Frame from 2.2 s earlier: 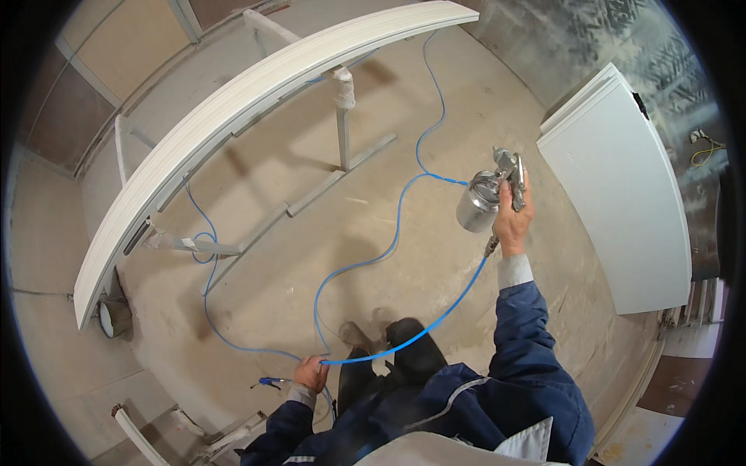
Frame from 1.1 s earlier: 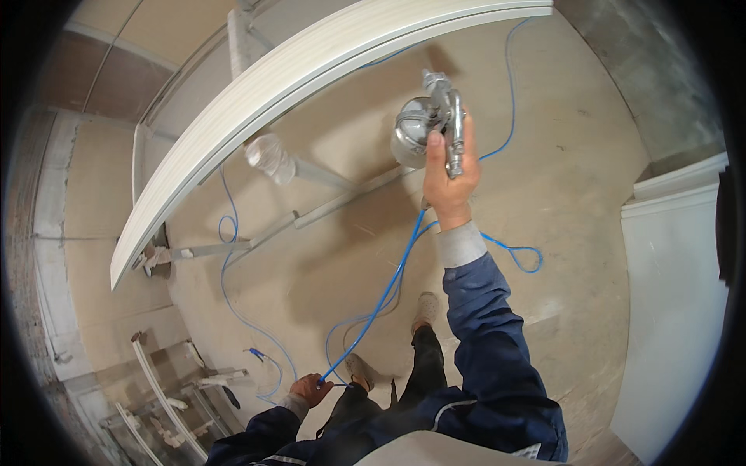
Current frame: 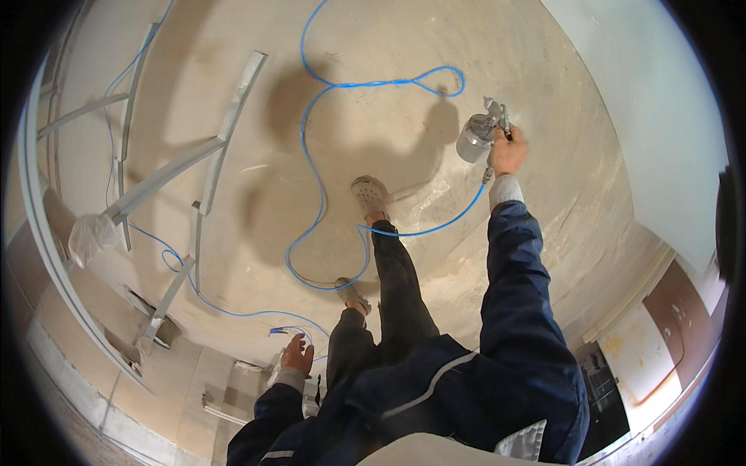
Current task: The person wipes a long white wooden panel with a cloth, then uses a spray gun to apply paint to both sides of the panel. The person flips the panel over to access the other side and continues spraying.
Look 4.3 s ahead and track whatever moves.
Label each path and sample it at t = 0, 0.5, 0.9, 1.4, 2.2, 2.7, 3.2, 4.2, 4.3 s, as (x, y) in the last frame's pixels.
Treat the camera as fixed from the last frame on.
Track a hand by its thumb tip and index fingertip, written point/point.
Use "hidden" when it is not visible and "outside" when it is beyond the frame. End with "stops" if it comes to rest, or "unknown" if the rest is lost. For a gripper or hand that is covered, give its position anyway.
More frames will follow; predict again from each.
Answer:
metal spray gun: (485, 130) (485, 131) (482, 130) (466, 140) stops
long white wooden panel: (35, 216) (35, 216) (35, 216) (35, 216) (35, 216) (123, 255) (127, 278) (110, 244) (108, 240)
blue spray gun air hose: (420, 232) (388, 176) (366, 183) (229, 229) stops
left hand: (312, 346)/(302, 334) (300, 329)/(296, 322) (310, 327)/(305, 321) (296, 340)/(297, 336) (152, 368)/(142, 342) (142, 353)/(135, 333) (133, 348)/(123, 335) (110, 349)/(100, 340) (108, 348)/(98, 339)
right hand: (498, 128)/(503, 124) (491, 151)/(495, 153) (491, 143)/(495, 148) (474, 186)/(473, 158) (107, 365)/(134, 360) (54, 288)/(59, 263) (71, 267)/(82, 243) (49, 269)/(60, 248) (47, 269)/(57, 247)

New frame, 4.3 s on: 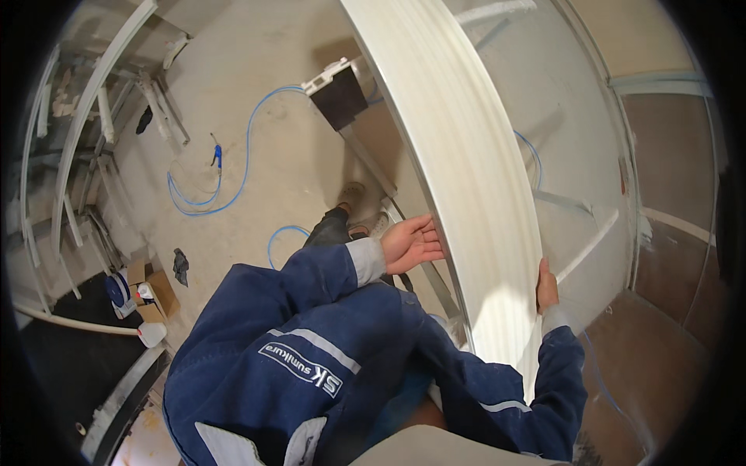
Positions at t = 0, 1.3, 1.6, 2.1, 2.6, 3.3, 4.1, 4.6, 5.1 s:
long white wooden panel: (469, 175) (540, 259) (527, 282) (524, 283) (515, 239) (506, 270) (491, 242) (484, 292) (465, 334)
left hand: (429, 213)/(453, 223) (564, 230)/(561, 249) (577, 253)/(574, 268) (571, 270)/(564, 279) (566, 262)/(561, 263) (557, 272)/(546, 270) (545, 258)/(531, 254) (531, 248)/(516, 245) (578, 152)/(573, 149)
right hand: (546, 257)/(527, 265) (542, 348)/(509, 349) (536, 358)/(506, 348) (518, 336)/(494, 312) (537, 266)/(525, 228) (503, 262)/(490, 232) (468, 259)/(455, 234) (416, 252)/(408, 216) (410, 297)/(384, 282)

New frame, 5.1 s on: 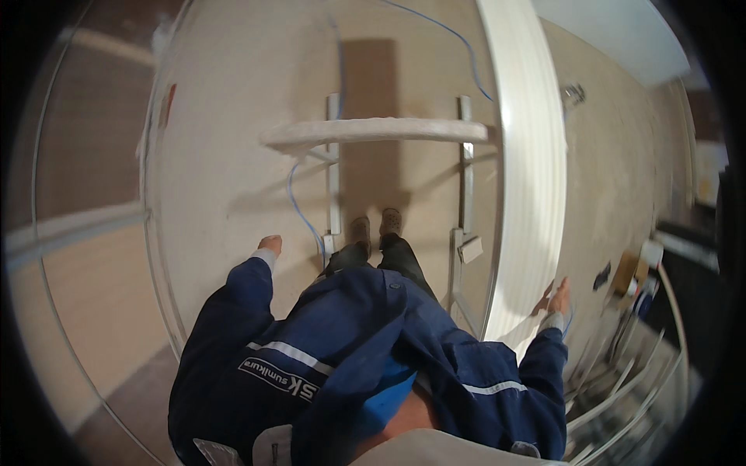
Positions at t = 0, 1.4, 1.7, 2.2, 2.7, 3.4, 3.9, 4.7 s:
long white wooden panel: (533, 175) (533, 175) (533, 175) (533, 175) (533, 175) (480, 141) (486, 117) (397, 229)
left hand: (284, 234)/(286, 235) (206, 112)/(203, 124) (237, 24)/(235, 34) outside outside outside (599, 57)/(597, 55) (612, 153)/(610, 152)
right hand: (569, 276)/(564, 279) (249, 79)/(259, 82) (282, 1)/(287, 8) outside outside outside/(487, 5) outside (544, 75)/(535, 66)

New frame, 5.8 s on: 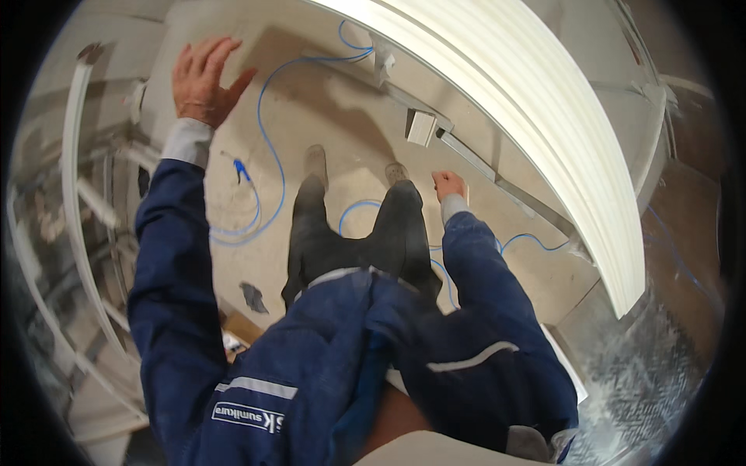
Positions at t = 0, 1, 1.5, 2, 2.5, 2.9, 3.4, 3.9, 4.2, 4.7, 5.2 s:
long white wooden panel: (542, 87) (515, 16) outside outside outside outside outside outside outside (555, 7) (575, 36)
small brown and white profile block: (421, 127) (419, 129) (412, 184) (437, 132) (420, 113) (406, 79) (400, 20) (396, 30) stops
right hand: (432, 173)/(436, 177) (416, 140)/(423, 142) (413, 190)/(413, 188) (436, 147)/(450, 142) (437, 132)/(436, 135) (435, 104)/(423, 99) (429, 38)/(415, 33) (425, 53)/(417, 50) (437, 73)/(476, 61) (478, 93)/(494, 70) (569, 192)/(585, 164)

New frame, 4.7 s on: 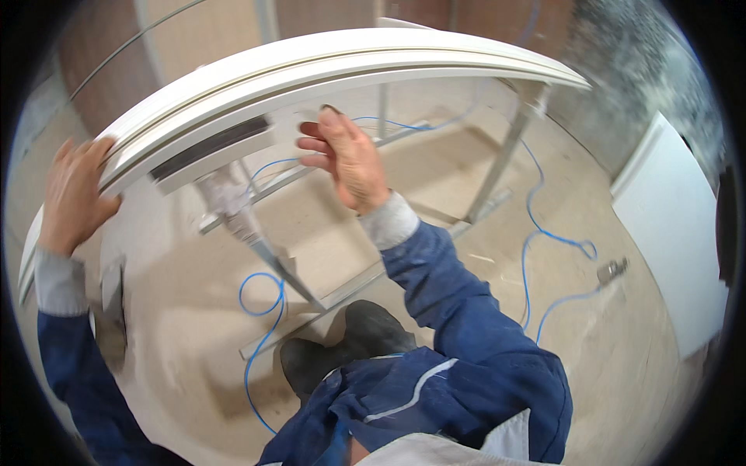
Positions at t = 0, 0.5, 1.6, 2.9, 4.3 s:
long white wooden panel: (291, 70) (320, 62) (306, 69) (525, 54) (525, 54)
left hand: (105, 196)/(107, 139) (100, 202)/(107, 148) (75, 231)/(80, 178) (329, 382)/(304, 380) (519, 301)/(503, 326)
right hand: (333, 113)/(321, 110) (470, 62)/(440, 49) (448, 58)/(407, 44) (432, 303)/(434, 298) (640, 332)/(634, 342)

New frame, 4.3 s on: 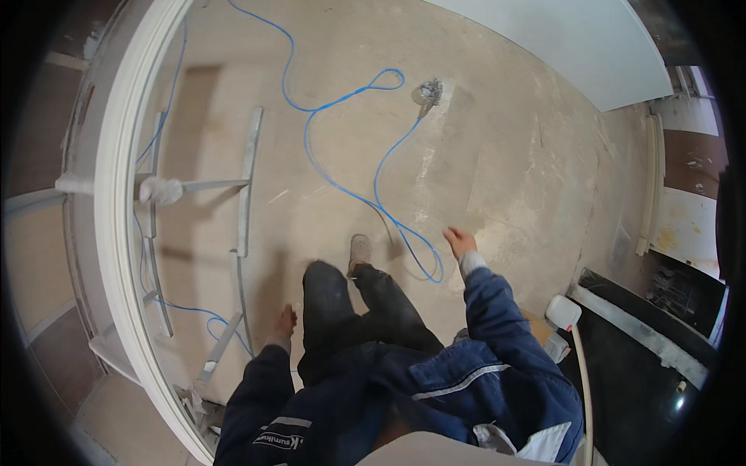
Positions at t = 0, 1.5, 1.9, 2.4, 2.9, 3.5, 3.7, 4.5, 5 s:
metal spray gun: (428, 94) (414, 106) (391, 111) (337, 91) outside outside outside outside (238, 7)
blue spray gun air hose: (378, 181) (382, 226) (396, 234) (419, 158) (385, 88) (352, 86) (353, 78) (350, 76) (357, 85)
left hand: (290, 304)/(296, 315) (438, 82)/(420, 96) (408, 80)/(409, 97) (368, 72)/(341, 88) (412, 157)/(412, 163) (315, 144)/(316, 149) (332, 134)/(330, 140) (340, 137)/(338, 142) (350, 139)/(348, 144)
right hand: (444, 234)/(449, 231) (440, 102)/(439, 100) (437, 102)/(417, 84) (356, 62)/(340, 56) outside outside outside outside (264, 13)/(259, 13)

